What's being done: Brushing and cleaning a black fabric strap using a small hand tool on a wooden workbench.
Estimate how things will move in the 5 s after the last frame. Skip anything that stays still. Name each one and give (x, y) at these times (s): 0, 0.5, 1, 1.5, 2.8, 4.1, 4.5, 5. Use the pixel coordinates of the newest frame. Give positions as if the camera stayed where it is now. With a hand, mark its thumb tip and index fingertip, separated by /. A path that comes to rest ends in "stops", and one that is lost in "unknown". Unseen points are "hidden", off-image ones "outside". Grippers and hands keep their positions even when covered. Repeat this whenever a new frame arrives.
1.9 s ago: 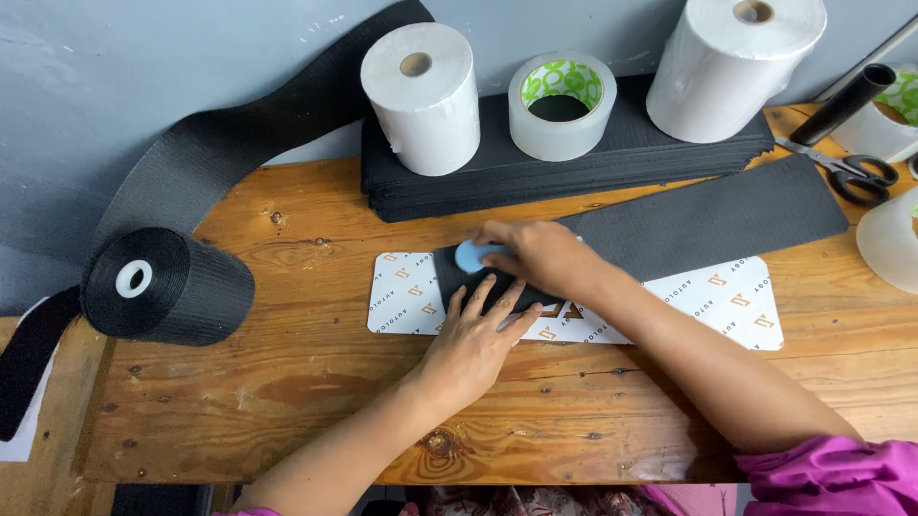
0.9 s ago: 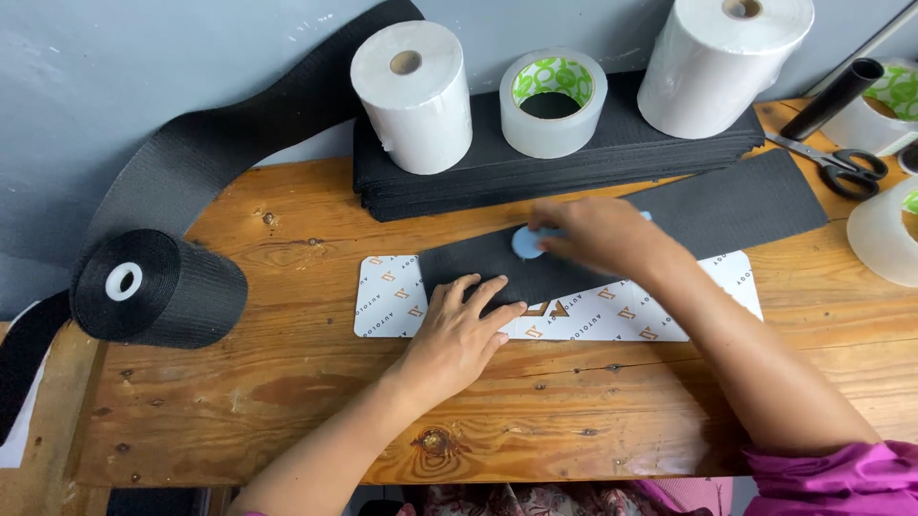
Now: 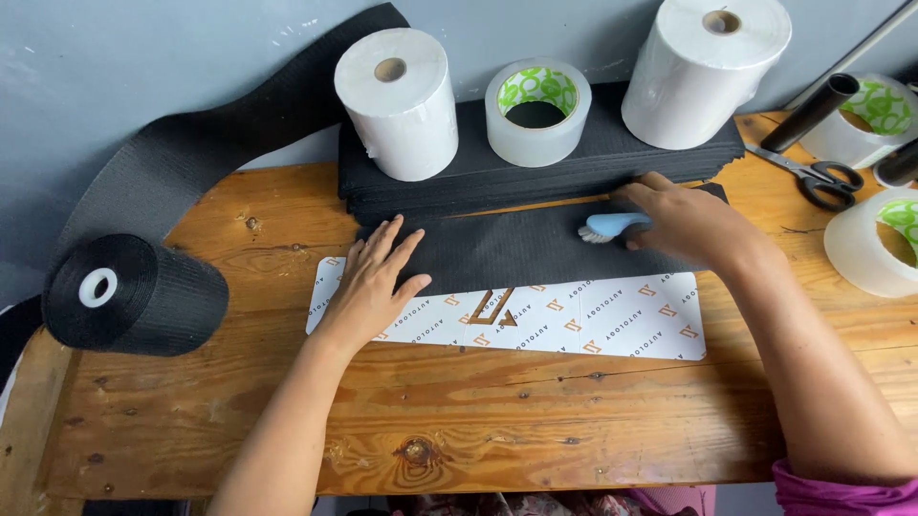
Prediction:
black fabric strap: (545, 247) (541, 280) (521, 229) (517, 263) (521, 264) (522, 260) (535, 257) (550, 258)
small light blue brush: (634, 222) (634, 235) (672, 234) (625, 287) (534, 263) (609, 235) (623, 226) (463, 251)
left hand: (426, 277)/(421, 232) (414, 287)/(408, 246) (370, 244)/(360, 244) (400, 294)/(416, 282) (472, 338)/(489, 302) (473, 338)/(488, 299) (492, 363)/(509, 297) (500, 384)/(513, 311)
right hand: (636, 249)/(615, 197) (632, 255)/(629, 230) (685, 231)/(656, 216) (631, 301)/(624, 284) (519, 270)/(513, 259) (594, 236)/(588, 227) (607, 228)/(599, 211) (446, 263)/(443, 253)

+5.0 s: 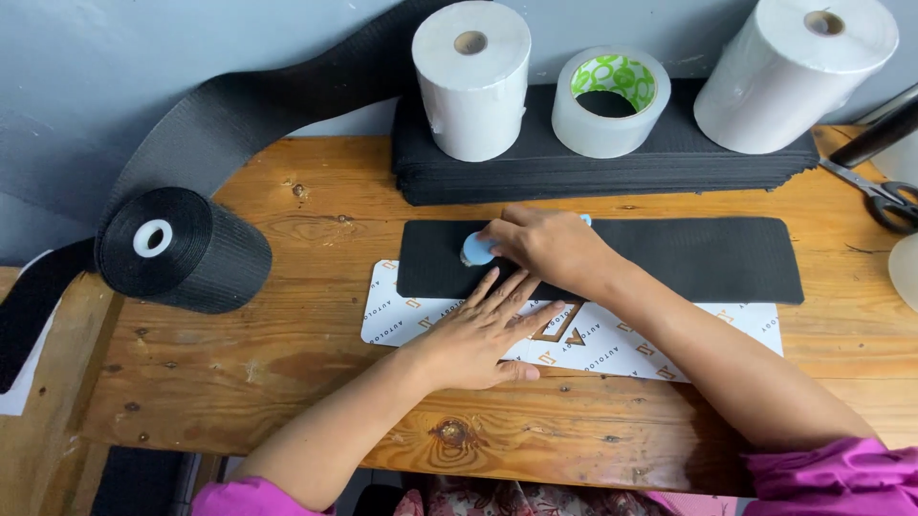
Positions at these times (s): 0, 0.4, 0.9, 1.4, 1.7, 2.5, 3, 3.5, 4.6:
black fabric strap: (605, 255) (602, 258) (598, 263) (596, 259) (596, 261) (601, 265) (589, 263) (553, 267) (523, 261)
small light blue brush: (514, 239) (509, 234) (542, 202) (470, 273) (472, 257) (490, 236) (598, 202) (716, 195) (768, 248)
white printed logo card: (568, 321) (568, 321) (568, 321) (568, 321) (568, 321) (568, 321) (568, 321) (540, 326) (573, 329)
left hand: (543, 377)/(558, 305) (540, 374)/(559, 303) (542, 373)/(559, 303) (538, 372)/(535, 319) (547, 374)/(543, 320) (550, 376)/(553, 322) (544, 374)/(557, 298) (527, 337)/(520, 290) (502, 302)/(514, 262)
right hand: (495, 250)/(494, 239) (494, 244)/(495, 233) (512, 211)/(511, 211) (444, 285)/(444, 285) (454, 265)/(453, 262) (473, 240)/(466, 235) (580, 203)/(574, 189) (682, 192)/(687, 180) (750, 254)/(764, 262)

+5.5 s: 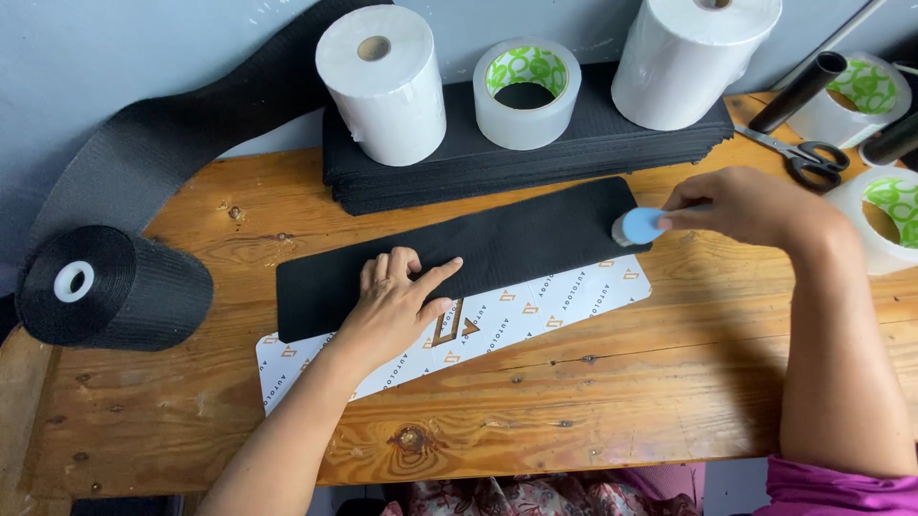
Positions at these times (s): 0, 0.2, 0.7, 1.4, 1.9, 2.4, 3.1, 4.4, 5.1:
black fabric strap: (465, 258) (462, 259) (441, 268) (409, 254) stops
small light blue brush: (677, 218) (706, 192) (675, 227) (617, 235) (624, 226) (622, 219) (614, 229) (622, 219) (603, 231)
left hand: (447, 300)/(457, 262) (442, 304)/(454, 264) (526, 331)/(540, 283) (519, 283)/(541, 258) stops
right hand: (660, 222)/(673, 233) (685, 194)/(712, 204) (661, 234)/(654, 231) (586, 259)/(592, 243) (592, 249)/(593, 235) (590, 232)/(592, 221) (589, 243)/(586, 235) (592, 233)/(595, 225) (574, 259)/(574, 233)

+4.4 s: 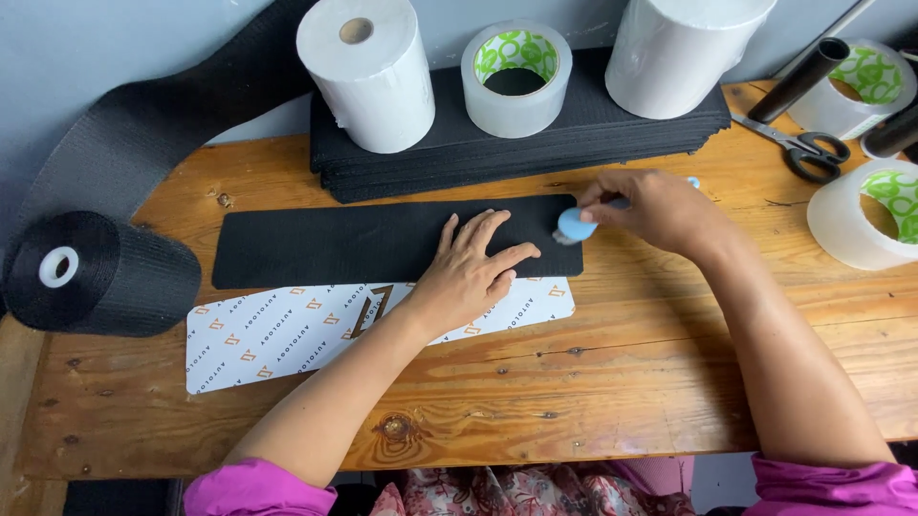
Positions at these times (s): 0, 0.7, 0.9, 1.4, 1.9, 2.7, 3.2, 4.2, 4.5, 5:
black fabric strap: (399, 242) (396, 241) (395, 242) (431, 246) (456, 253) (506, 261) (512, 265) (536, 273) stops
small light blue brush: (614, 209) (594, 221) (639, 179) (596, 200) (589, 210) (535, 247) (533, 225) (505, 245) (539, 210) (519, 232)
white printed logo card: (379, 317) (379, 317) (379, 317) (379, 317) (379, 317) (379, 317) (379, 317) (460, 339) (467, 342) (476, 346)
left hand: (507, 274)/(532, 248) (507, 271)/(532, 245) (505, 271)/(530, 246) (550, 313)/(563, 275) (578, 352)/(578, 290) (593, 408)/(588, 310) (593, 412)/(592, 311) stops
right hand: (584, 223)/(587, 215) (564, 250)/(565, 223) (597, 197)/(607, 170) (572, 211)/(573, 192) (563, 220)/(563, 204) (513, 266)/(510, 246) (510, 235)/(517, 218) (497, 247)/(492, 229) (527, 217)/(521, 196) (508, 242)/(498, 222)

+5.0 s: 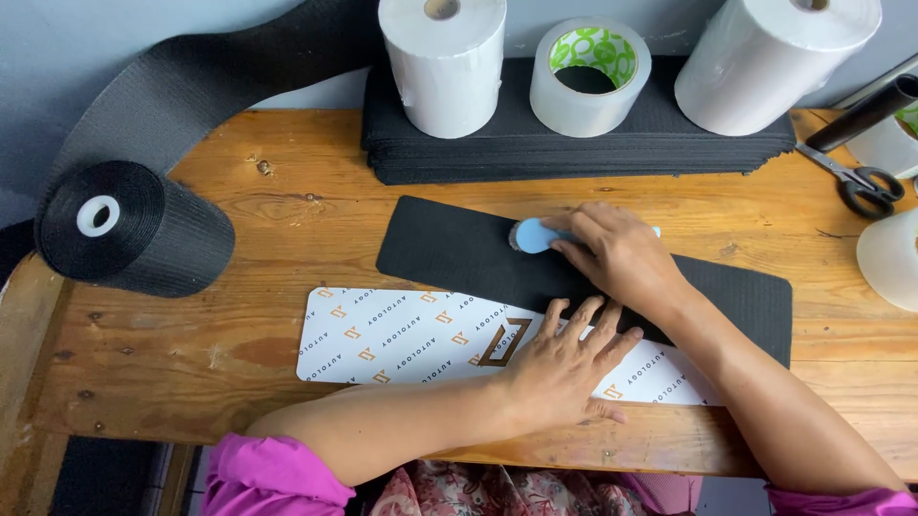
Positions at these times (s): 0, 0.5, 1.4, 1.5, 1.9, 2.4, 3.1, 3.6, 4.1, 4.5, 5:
black fabric strap: (579, 278) (580, 273) (595, 270) (597, 269) (595, 272) (598, 265) (610, 267) (547, 253) (527, 246) (547, 232) (552, 217)
small light blue brush: (574, 235) (580, 239) (479, 247) (486, 210) (526, 200) (760, 160) outside outside stops
left hand: (627, 422)/(637, 328) (621, 395)/(602, 293) (611, 389)/(587, 324) (612, 389)/(589, 313) (604, 390)/(588, 306) (567, 316)/(577, 305) (474, 266)/(467, 203) (412, 237)/(414, 210) (369, 220)/(371, 202) (356, 204)/(360, 172) (365, 214)/(368, 197)
right hand: (556, 244)/(548, 223) (568, 237)/(559, 215) (525, 242)/(522, 225) (531, 209)/(531, 195) (539, 217)/(547, 202) (658, 198)/(658, 176) (794, 226)/(801, 203) (712, 258)/(731, 199) (705, 238)/(718, 231) (745, 200)/(753, 193) (750, 188)/(746, 176)

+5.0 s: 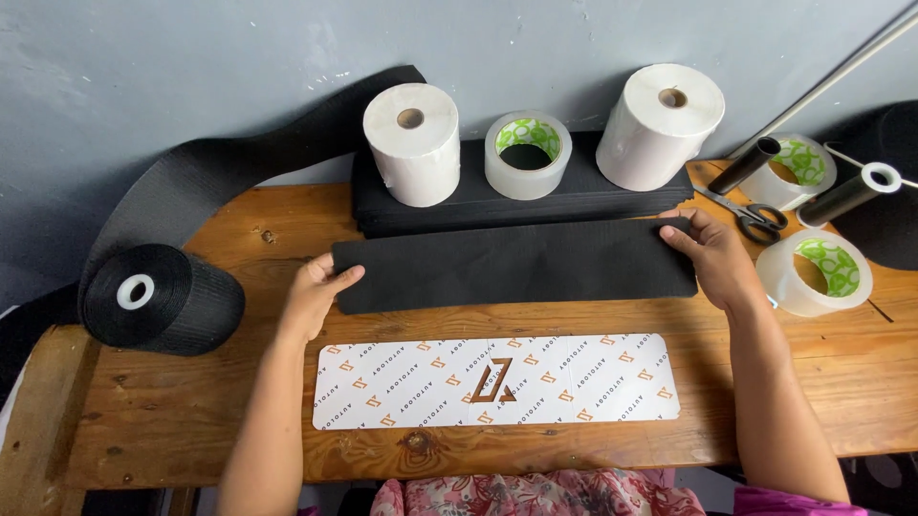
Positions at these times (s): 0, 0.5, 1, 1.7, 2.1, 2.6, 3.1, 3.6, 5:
left hand: (359, 272)/(361, 256) (357, 263)/(355, 255) (356, 278)/(357, 268) (346, 269)/(341, 251) (345, 277)/(349, 266) (346, 261)/(326, 227) (348, 271)/(338, 264) (346, 269)/(350, 251) (347, 274)/(346, 265)
right hand: (664, 231)/(660, 221) (670, 256)/(670, 240) (686, 277)/(665, 266) (684, 272)/(650, 264) (704, 288)/(651, 257) (660, 250)/(650, 227) (659, 263)/(671, 262) (679, 252)/(676, 244) (689, 271)/(659, 250)

